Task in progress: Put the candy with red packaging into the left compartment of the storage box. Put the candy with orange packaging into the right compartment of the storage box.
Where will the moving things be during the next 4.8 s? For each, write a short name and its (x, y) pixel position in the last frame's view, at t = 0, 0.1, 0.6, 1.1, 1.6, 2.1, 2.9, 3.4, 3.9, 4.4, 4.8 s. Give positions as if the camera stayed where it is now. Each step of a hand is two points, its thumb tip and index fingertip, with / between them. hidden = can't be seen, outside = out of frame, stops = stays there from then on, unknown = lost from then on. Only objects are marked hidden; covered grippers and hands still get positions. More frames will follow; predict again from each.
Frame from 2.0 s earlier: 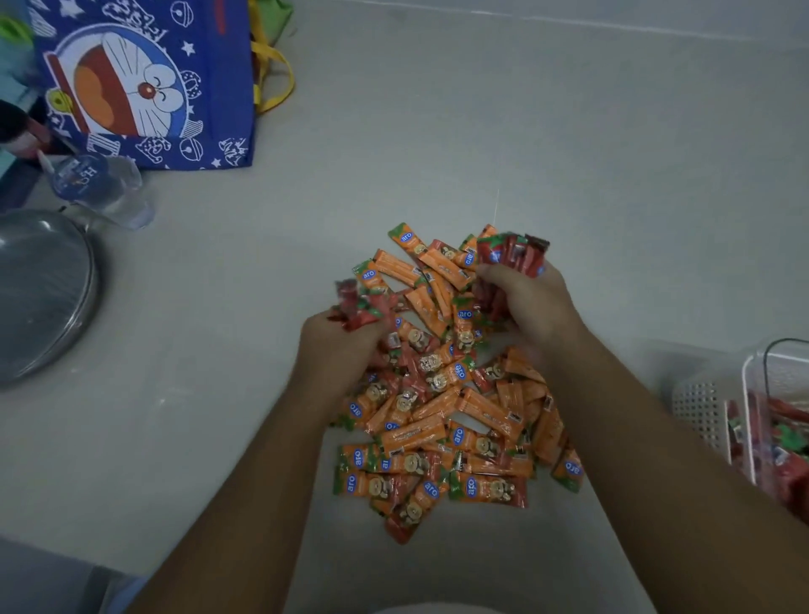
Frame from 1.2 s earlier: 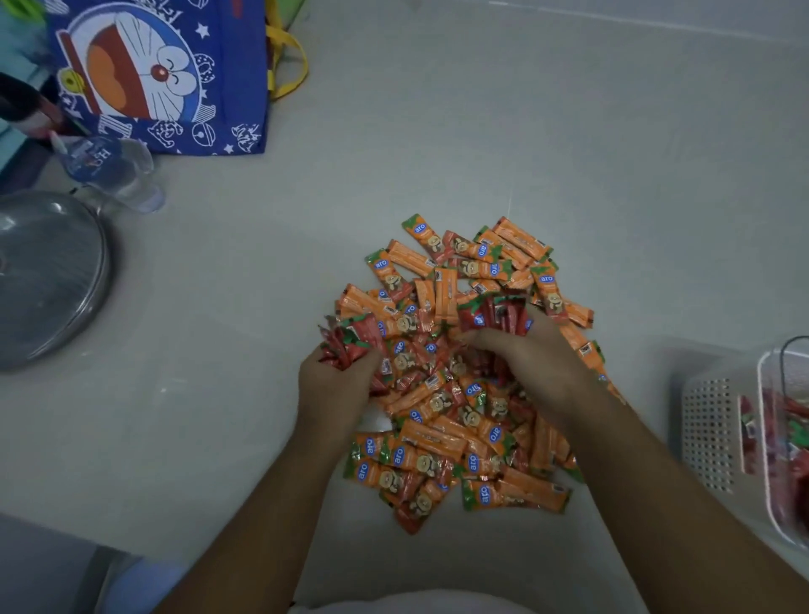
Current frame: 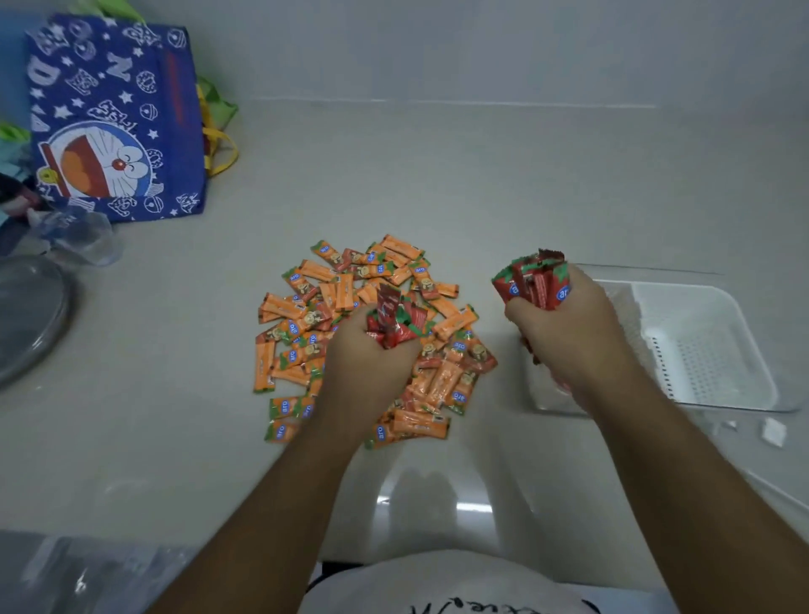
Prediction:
bunch of red candy packets: (535, 282) (579, 282) (600, 325) (589, 341) hidden hidden hidden hidden hidden hidden hidden
bunch of red candy packets: (393, 319) (426, 317) (501, 343) (554, 321) (626, 335) hidden hidden hidden hidden hidden hidden
red candy packet: hidden hidden hidden hidden hidden hidden (349, 336) (406, 321) (417, 370) (455, 321) (576, 302)
left hand: (415, 340)/(407, 340) (450, 337)/(440, 337) (532, 367)/(513, 363) (572, 349)/(558, 332) (639, 372)/(611, 299) (518, 337)/(482, 281) (325, 389)/(304, 345) (379, 385)/(369, 334) (356, 405)/(334, 361) (421, 382)/(405, 332) (520, 346)/(508, 294)
right hand: (509, 304)/(518, 289) (553, 303)/(561, 285) (583, 341)/(598, 319) (599, 338)/(615, 297) (667, 347)/(669, 322) (549, 330)/(549, 297) (346, 344)/(348, 330) (415, 333)/(403, 325) (408, 387)/(413, 358) (443, 329)/(447, 298) (569, 315)/(579, 274)

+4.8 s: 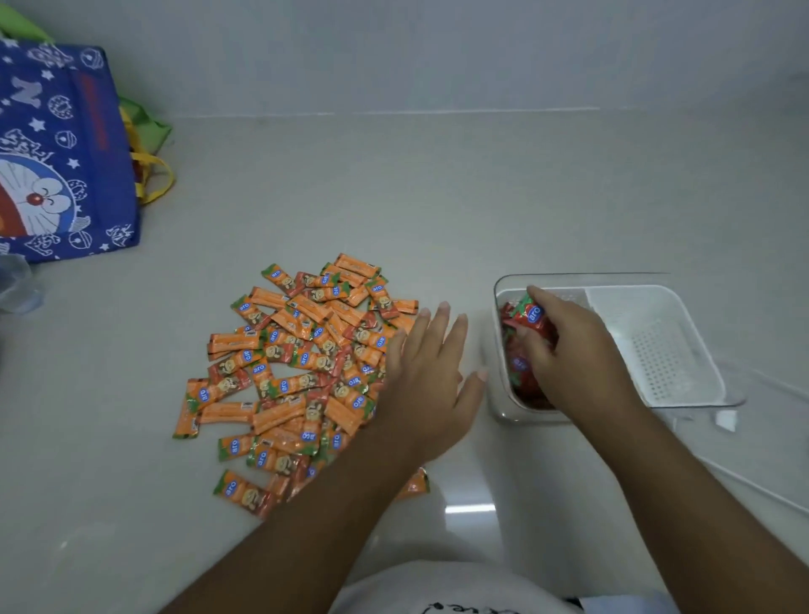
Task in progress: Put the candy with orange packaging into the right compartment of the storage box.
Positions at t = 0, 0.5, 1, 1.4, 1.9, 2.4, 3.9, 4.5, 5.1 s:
bunch of orange candy packets: hidden hidden hidden hidden (300, 390) (288, 398) (287, 433) (303, 461) (228, 471)
bunch of orange candy packets: hidden hidden hidden hidden (359, 377) (337, 389) (350, 407) (361, 425) (348, 460)
left hand: (478, 366)/(463, 313) (534, 373)/(514, 312) (425, 391)/(393, 347) (308, 437)/(298, 413) (301, 398)/(292, 399) (301, 400)/(284, 394) (300, 447)/(290, 431) (323, 473)/(296, 459) (236, 477)/(234, 478)
right hand: (524, 329)/(531, 286) (564, 356)/(576, 316) (465, 384)/(463, 341) (347, 402)/(347, 374) (370, 378)/(359, 379) (332, 395)/(339, 395) (345, 421)/(354, 407) (360, 442)/(367, 432) (364, 484)/(362, 467)

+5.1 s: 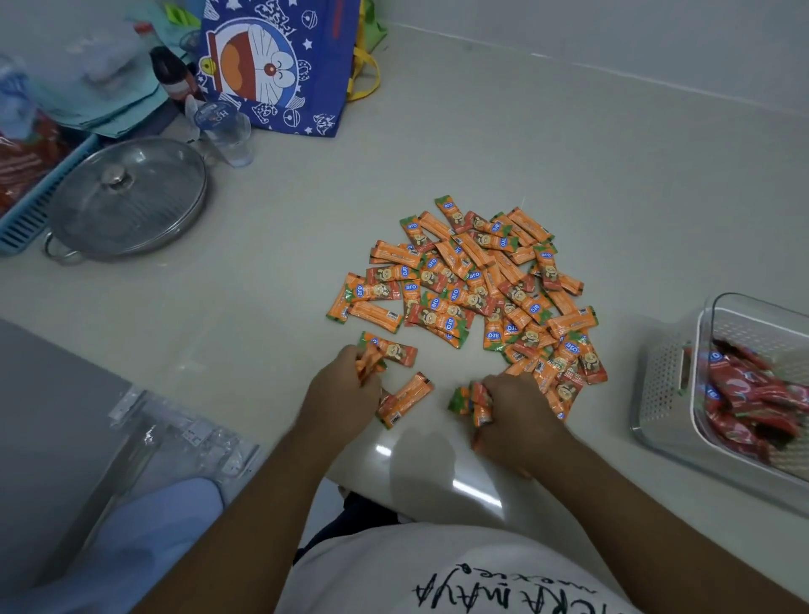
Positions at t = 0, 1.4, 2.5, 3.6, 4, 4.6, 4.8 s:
bunch of orange candy packets: (369, 363) (434, 369) (511, 363) (511, 342) (494, 345) (505, 321) (556, 295)
bunch of orange candy packets: (473, 403) (535, 416) (583, 373) (574, 351) (557, 351) (574, 340) (627, 311)
left hand: (373, 372)/(372, 372) (435, 382)/(423, 379) (519, 371)/(494, 379) (515, 350)/(497, 353) (499, 353)/(483, 364) (511, 333)/(493, 339) (561, 308)/(543, 309)
right hand: (480, 431)/(486, 415) (541, 433)/(537, 414) (567, 384)/(582, 363) (541, 358)/(588, 345) (538, 363)/(564, 357) (550, 356)/(573, 346) (600, 330)/(625, 319)

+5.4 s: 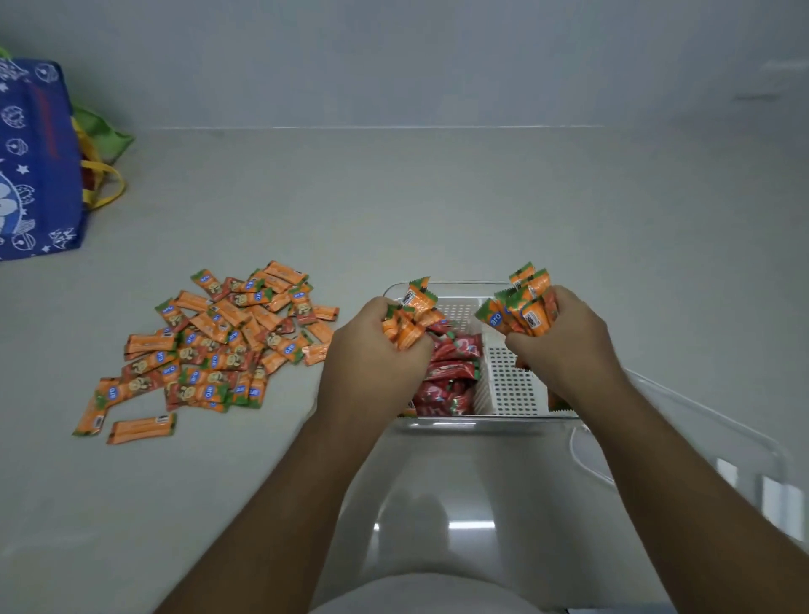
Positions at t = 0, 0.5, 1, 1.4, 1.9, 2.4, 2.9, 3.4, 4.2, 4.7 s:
bunch of orange candy packets: (411, 317) (463, 322) (575, 319) (559, 344) (498, 346) hidden hidden hidden hidden hidden
bunch of orange candy packets: (522, 305) (500, 360) (539, 403) (539, 403) (539, 403) hidden hidden hidden hidden hidden
bunch of orange candy packets: hidden hidden hidden hidden hidden (147, 429) (136, 386) (89, 387) (150, 353) (106, 353)
bunch of orange candy packets: hidden hidden hidden hidden hidden (197, 394) (192, 395) (192, 367) (189, 357) (176, 354)
left hand: (424, 334)/(410, 336) (465, 341)/(450, 341) (574, 341)/(555, 325) (569, 356)/(540, 308) (309, 355)/(285, 320) (145, 441)/(142, 424) (140, 388)/(130, 376) (99, 390)/(76, 394) (159, 365)/(147, 349) (107, 362)/(101, 353)
right hand: (511, 337)/(525, 317) (492, 372)/(502, 335) (599, 357)/(608, 314) (589, 356)/(602, 315) (355, 364)/(366, 313) (186, 403)/(193, 375) (204, 403)/(204, 387) (180, 385)/(204, 366) (177, 367)/(188, 367) (170, 369)/(186, 353)

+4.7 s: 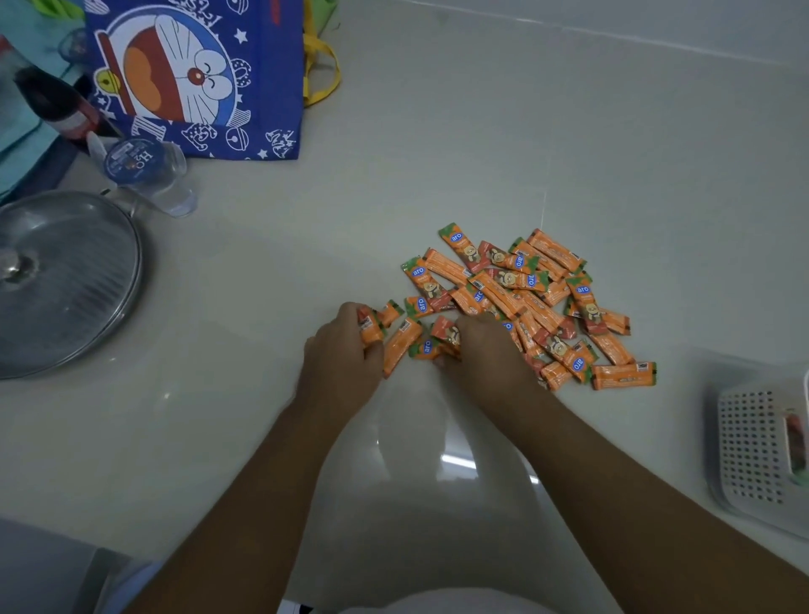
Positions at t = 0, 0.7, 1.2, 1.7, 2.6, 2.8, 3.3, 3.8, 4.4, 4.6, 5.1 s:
bunch of orange candy packets: (373, 324) (450, 353) (484, 375) (526, 390) (496, 379) (494, 344) (499, 361) (520, 327) (518, 354) stops
bunch of orange candy packets: (440, 338) (566, 362) (565, 359) (655, 358) (570, 346) (573, 346) (571, 359) (584, 367) (616, 337) (624, 358) (589, 297)
left hand: (375, 336)/(368, 323) (455, 368)/(448, 343) (488, 387)/(475, 395) (544, 409)/(501, 392) (529, 387)/(507, 401) (524, 347)/(494, 351) (513, 378)/(495, 384) (541, 339)/(498, 329) (534, 370)/(516, 376) stops
right hand: (437, 357)/(447, 337) (559, 370)/(556, 351) (526, 372)/(553, 368) (634, 352)/(644, 347) (557, 359)/(563, 349) (564, 356)/(564, 345) (551, 370)/(581, 364) (569, 384)/(595, 361) (605, 350)/(615, 350) (610, 367)/(621, 365) (572, 314)/(592, 306)

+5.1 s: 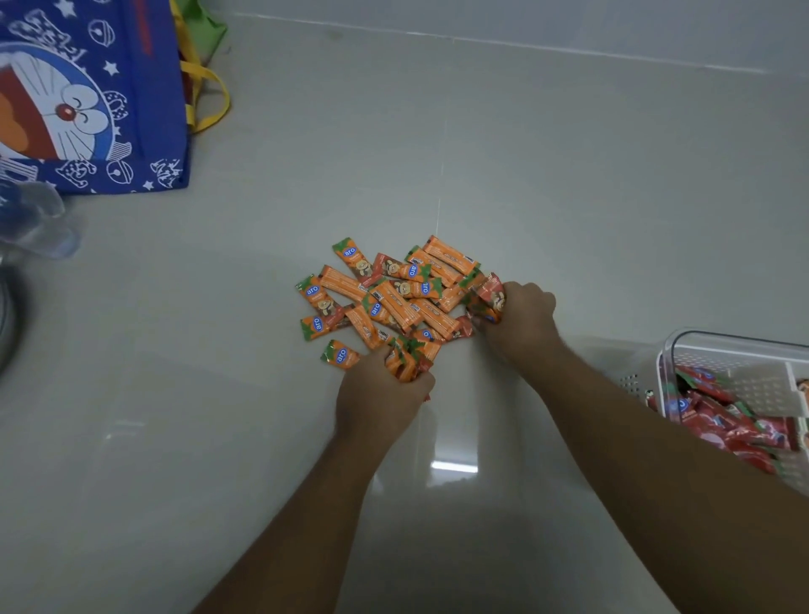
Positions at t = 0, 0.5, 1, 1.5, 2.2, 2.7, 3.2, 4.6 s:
bunch of orange candy packets: (406, 360) (409, 376) (644, 418) outside outside hidden hidden hidden
bunch of orange candy packets: (485, 297) (485, 370) outside outside hidden hidden hidden hidden
small bunch of orange candy packets: hidden hidden hidden hidden hidden hidden (379, 380) (323, 312)
small bunch of orange candy packets: hidden hidden hidden hidden hidden hidden (431, 361) (408, 308)
left hand: (427, 373)/(409, 383) (431, 397)/(409, 400) (658, 460)/(635, 448) outside outside outside/(753, 361) (372, 384)/(373, 352) (327, 316)/(314, 323)
right hand: (471, 316)/(491, 306) (483, 393)/(495, 380) (795, 431)/outside outside outside outside (438, 360)/(444, 336) (411, 314)/(408, 316)

